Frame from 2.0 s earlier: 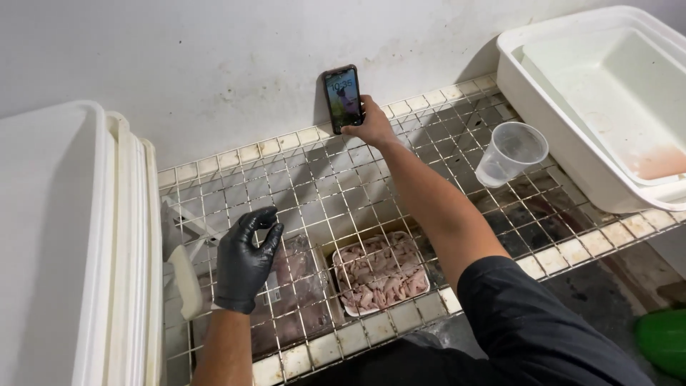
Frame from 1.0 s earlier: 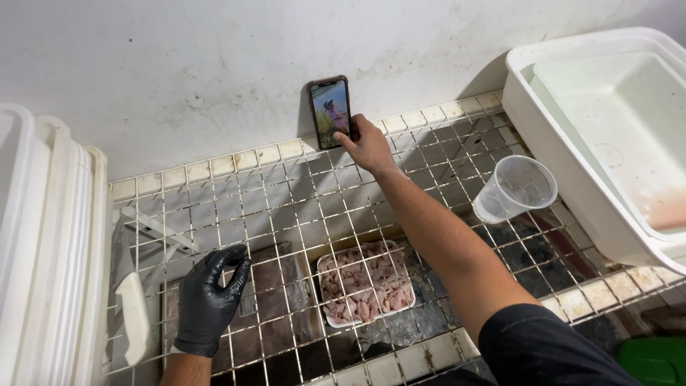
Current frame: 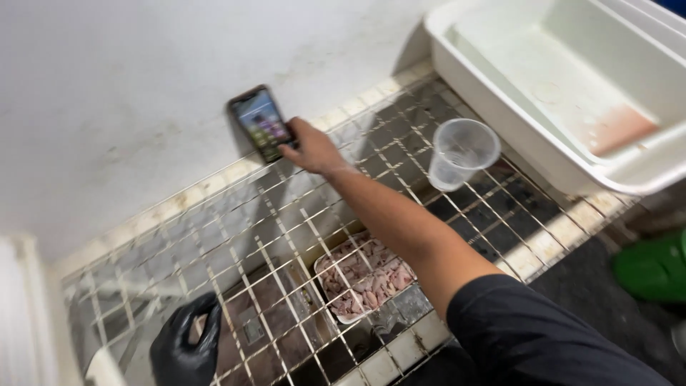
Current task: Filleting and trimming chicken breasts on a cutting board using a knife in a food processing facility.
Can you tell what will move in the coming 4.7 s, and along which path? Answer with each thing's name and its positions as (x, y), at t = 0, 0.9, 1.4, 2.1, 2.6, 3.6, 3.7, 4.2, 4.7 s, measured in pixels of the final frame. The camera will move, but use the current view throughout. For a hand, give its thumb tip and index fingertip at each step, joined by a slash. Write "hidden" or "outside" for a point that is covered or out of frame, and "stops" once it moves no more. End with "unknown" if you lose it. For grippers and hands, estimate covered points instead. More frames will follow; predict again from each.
right hand: (276, 150)/(285, 133) (278, 128)/(292, 144) (278, 129)/(291, 143) (282, 129)/(291, 134) (283, 132)/(292, 114) (282, 142)/(287, 115) (282, 150)/(285, 116) (279, 155)/(284, 117) (274, 154)/(284, 118)

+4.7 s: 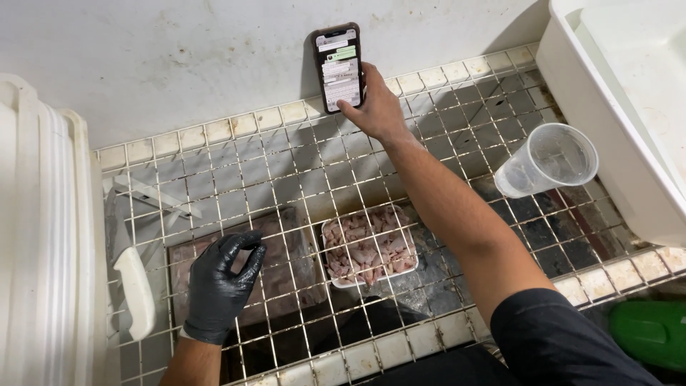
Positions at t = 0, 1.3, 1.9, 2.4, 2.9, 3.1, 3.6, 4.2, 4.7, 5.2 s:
right hand: (338, 104)/(359, 67) (354, 97)/(356, 81) (343, 98)/(352, 79) (361, 77)/(361, 92) (361, 75)/(366, 95) (362, 74)/(364, 94) (361, 73)/(365, 94) (358, 75)/(362, 94) (348, 85)/(359, 80) (338, 97)/(358, 78)

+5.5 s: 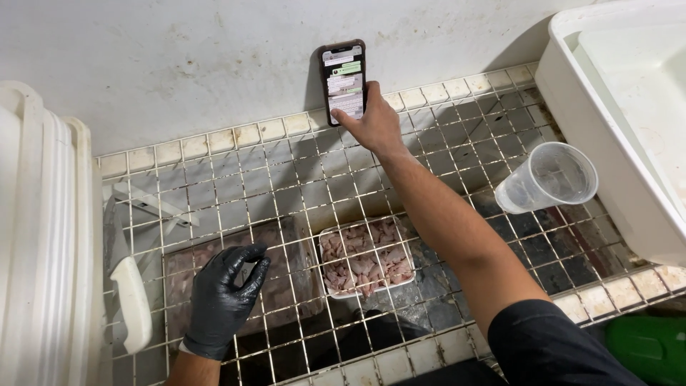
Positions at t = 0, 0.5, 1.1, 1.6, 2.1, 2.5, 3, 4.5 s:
right hand: (336, 111)/(362, 95) (349, 107)/(358, 95) (350, 115)/(357, 93) (334, 113)/(359, 96) (358, 105)/(357, 97) (350, 112)/(356, 95) (334, 111)/(360, 93) (337, 104)/(358, 95)

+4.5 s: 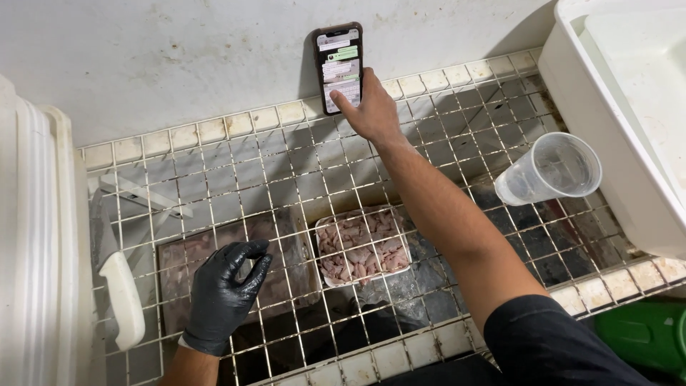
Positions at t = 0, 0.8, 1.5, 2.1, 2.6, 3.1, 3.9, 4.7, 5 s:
right hand: (333, 92)/(355, 82) (334, 90)/(354, 77) (345, 103)/(352, 80) (355, 83)/(355, 89) (328, 109)/(355, 79) (348, 99)/(355, 82) (364, 78)/(366, 79) (360, 88)/(355, 93) (349, 96)/(351, 83)

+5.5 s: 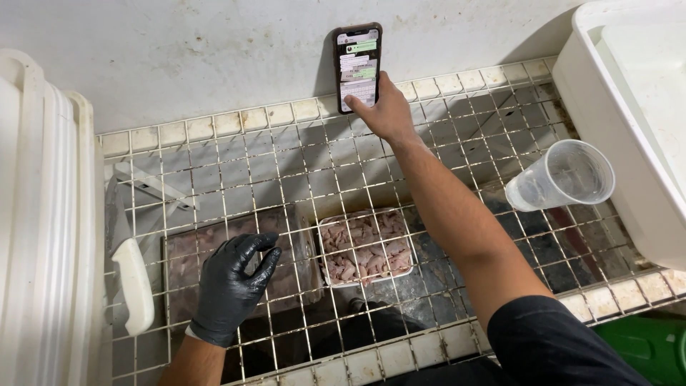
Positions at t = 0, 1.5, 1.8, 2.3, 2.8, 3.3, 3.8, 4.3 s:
right hand: (348, 98)/(366, 85) (345, 103)/(368, 82) (343, 99)/(369, 83) (344, 102)/(367, 81) (354, 108)/(367, 82) (361, 96)/(365, 82) (359, 91)/(364, 81) (370, 84)/(363, 85)

